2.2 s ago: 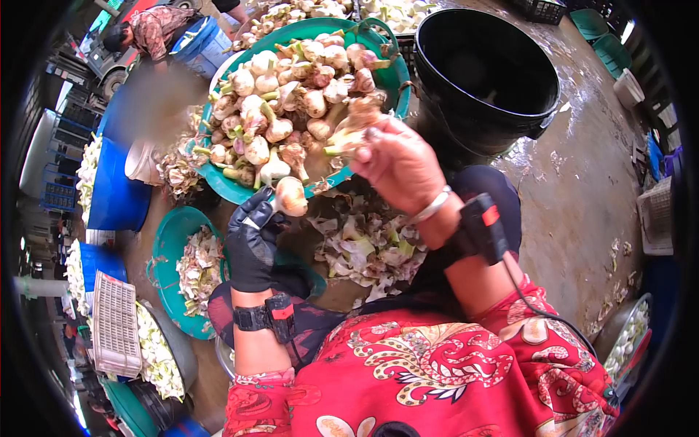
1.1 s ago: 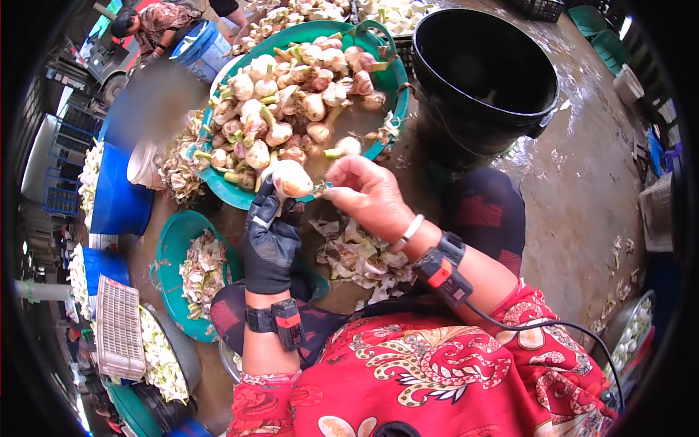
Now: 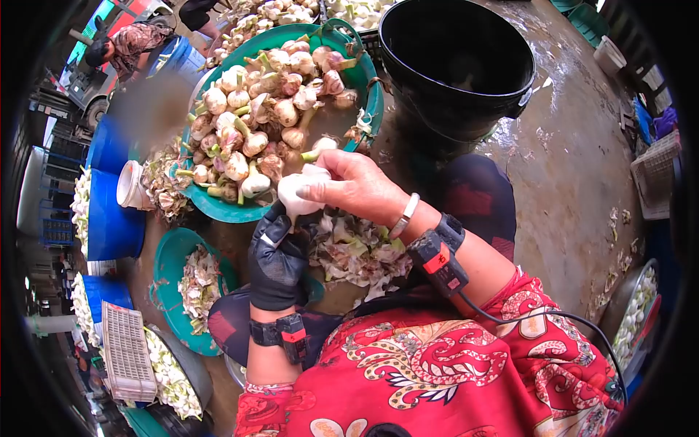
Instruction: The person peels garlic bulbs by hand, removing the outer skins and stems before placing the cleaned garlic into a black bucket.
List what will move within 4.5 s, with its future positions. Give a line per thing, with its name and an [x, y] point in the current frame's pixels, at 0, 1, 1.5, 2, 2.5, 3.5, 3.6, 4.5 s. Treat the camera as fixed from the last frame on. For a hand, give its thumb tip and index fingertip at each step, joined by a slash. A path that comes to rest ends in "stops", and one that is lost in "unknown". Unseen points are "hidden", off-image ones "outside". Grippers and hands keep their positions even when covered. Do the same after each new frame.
garlic bulb: [324, 147] [322, 150] [303, 180] [307, 187] [313, 206] [280, 212] [286, 212] [429, 59]
left hand: [277, 219]/[284, 194] [313, 165]/[311, 147] [278, 187]/[284, 170] [278, 204]/[282, 183] [286, 222]/[287, 195] [260, 212]/[260, 195] [263, 214]/[266, 198] [280, 174]/[288, 154]
right hand: [310, 186]/[317, 187] [350, 160]/[343, 151] [300, 207]/[296, 154] [311, 166]/[297, 173] [311, 186]/[299, 183] [290, 216]/[296, 193] [295, 212]/[301, 199] [331, 237]/[330, 233]

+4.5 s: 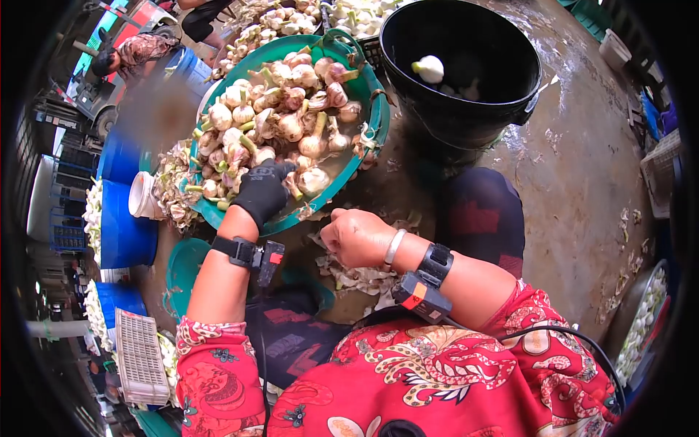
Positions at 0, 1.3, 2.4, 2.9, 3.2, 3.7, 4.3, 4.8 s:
garlic bulb: hidden [295, 211] [306, 226] [304, 219] [311, 233] [302, 216] [306, 228] [278, 228]
left hand: [285, 191]/[293, 171] [268, 213]/[279, 201] [288, 230]/[293, 218] [283, 235]/[289, 226] [283, 235]/[285, 226] [283, 239]/[275, 206] [277, 234]/[273, 206] [254, 230]/[257, 219]
right hand: [336, 254]/[336, 249] [297, 234]/[282, 184] [309, 203]/[296, 213] [300, 213]/[291, 204] [312, 218]/[296, 238] [309, 211]/[294, 198] [306, 234]/[290, 222] [299, 221]/[305, 217]

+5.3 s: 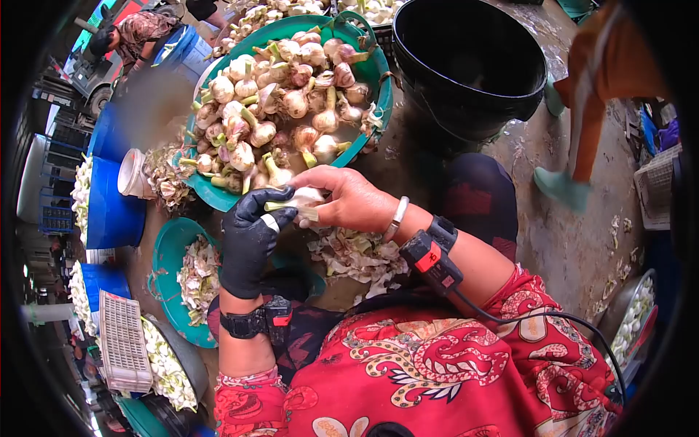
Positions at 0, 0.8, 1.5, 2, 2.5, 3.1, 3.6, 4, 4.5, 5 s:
garlic bulb: [307, 204] [276, 196] [297, 210] [276, 179] [296, 178] [295, 178] [328, 21] hidden hidden hidden
garlic bulb: [325, 147] [325, 147] [325, 147] [325, 147] [325, 147] [325, 147] [325, 147] [322, 158] [317, 172] [316, 189]
left hand: [284, 212]/[283, 194] [244, 201]/[252, 192] [264, 203]/[274, 191] [249, 190]/[255, 172] [293, 210]/[284, 183] [269, 197]/[283, 193] [280, 73]/[301, 50] [336, 153]/[350, 140] [287, 174]/[298, 172] [289, 189]/[295, 182]
right hand: [303, 219]/[295, 196] [322, 199]/[306, 177] [312, 176]/[315, 178] [310, 210]/[317, 191] [320, 190]/[318, 176] [345, 155]/[339, 151] [354, 142]/[352, 153] [378, 118]/[375, 121] [310, 197]/[312, 143] [319, 167]/[304, 169]

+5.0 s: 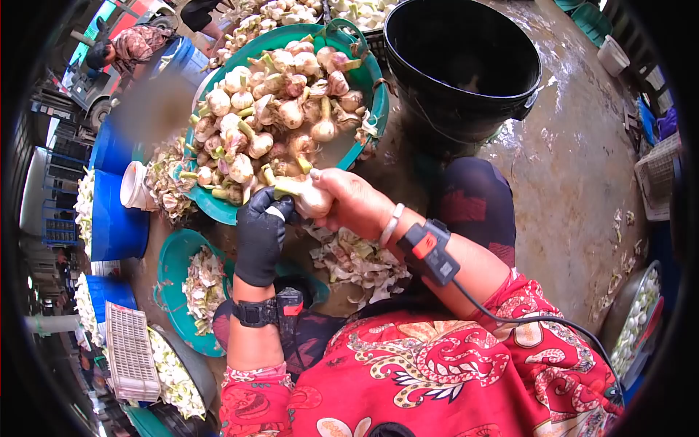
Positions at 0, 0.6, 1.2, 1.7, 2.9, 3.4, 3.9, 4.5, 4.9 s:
garlic bulb: [313, 199] [319, 187] [310, 197] [279, 204] [271, 198] [458, 42] hidden hidden hidden
garlic bulb: [300, 145] [300, 145] [300, 145] [300, 145] [300, 145] [308, 142] [298, 161] [312, 192] [316, 192]
left hand: [286, 201]/[292, 193] [292, 203]/[297, 196] [287, 209]/[285, 187] [255, 218]/[262, 208] [251, 213]/[263, 202] [296, 164]/[303, 150] [271, 150]/[277, 151] [281, 188]/[292, 189] [287, 190]/[295, 186]
right hand: [314, 179]/[300, 181] [304, 201]/[312, 168] [307, 221]/[305, 163] [322, 160]/[319, 174] [315, 216]/[302, 191] [411, 91]/[393, 89] [323, 168]/[321, 135] [317, 174]/[307, 171] [313, 182]/[308, 166]

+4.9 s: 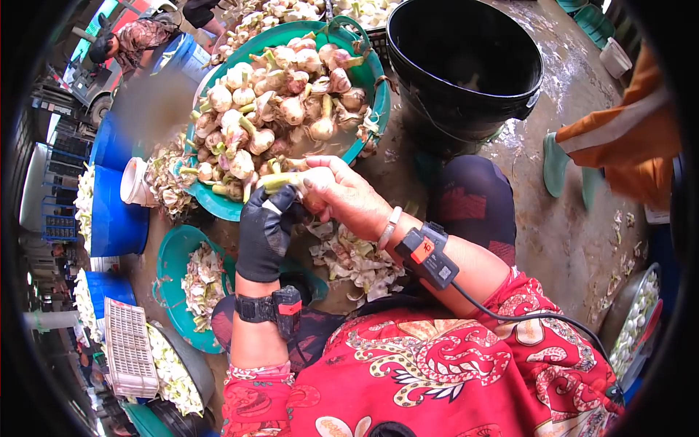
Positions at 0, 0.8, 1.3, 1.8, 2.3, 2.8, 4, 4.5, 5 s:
garlic bulb: [317, 189] [315, 224] [280, 204] [298, 209] [286, 206] [476, 64] hidden hidden hidden
garlic bulb: hidden hidden [312, 167] [312, 167] [312, 167] [310, 163] [306, 189] [311, 188] [324, 217]
left hand: [287, 187]/[295, 183] [288, 215]/[288, 197] [252, 205]/[251, 187] [286, 202]/[282, 188] [255, 200]/[265, 188] [291, 173]/[304, 147] [277, 190]/[288, 184] [283, 201]/[291, 190] [288, 218]/[287, 204]
right hand: [313, 179]/[309, 163] [304, 204]/[299, 209] [328, 227]/[322, 221] [313, 215]/[317, 209] [312, 216]/[305, 211] [386, 108]/[368, 114] [305, 215]/[301, 161] [307, 192]/[305, 160] [313, 189]/[301, 197]

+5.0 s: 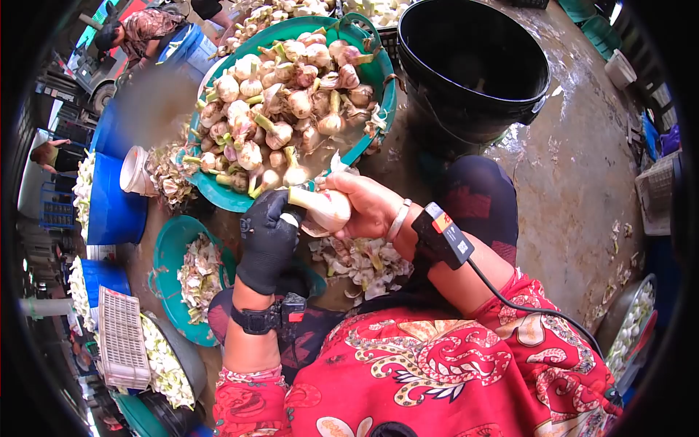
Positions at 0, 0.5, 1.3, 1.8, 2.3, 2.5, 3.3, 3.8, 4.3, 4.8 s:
garlic bulb: [330, 210] [321, 214] [313, 210] [264, 182] [482, 45] hidden hidden hidden hidden hidden
garlic bulb: [295, 175] [295, 175] [295, 175] [295, 175] [295, 175] [297, 174] [296, 179] [305, 175] [307, 178] [313, 193]
left hand: [294, 209]/[293, 195] [286, 208]/[288, 194] [281, 221]/[280, 202] [236, 201]/[241, 189] [278, 172]/[274, 158] [292, 164]/[306, 145] [266, 187]/[272, 170] [272, 186]/[283, 176] [278, 189]/[286, 179] [287, 199]/[286, 185]
right hand: [321, 181]/[308, 189] [329, 195]/[295, 213] [314, 172]/[298, 167] [320, 203]/[311, 175] [418, 78]/[386, 79] [370, 114]/[355, 109] [304, 186]/[288, 152] [302, 194]/[296, 148] [307, 186]/[299, 153] [320, 170]/[294, 180]

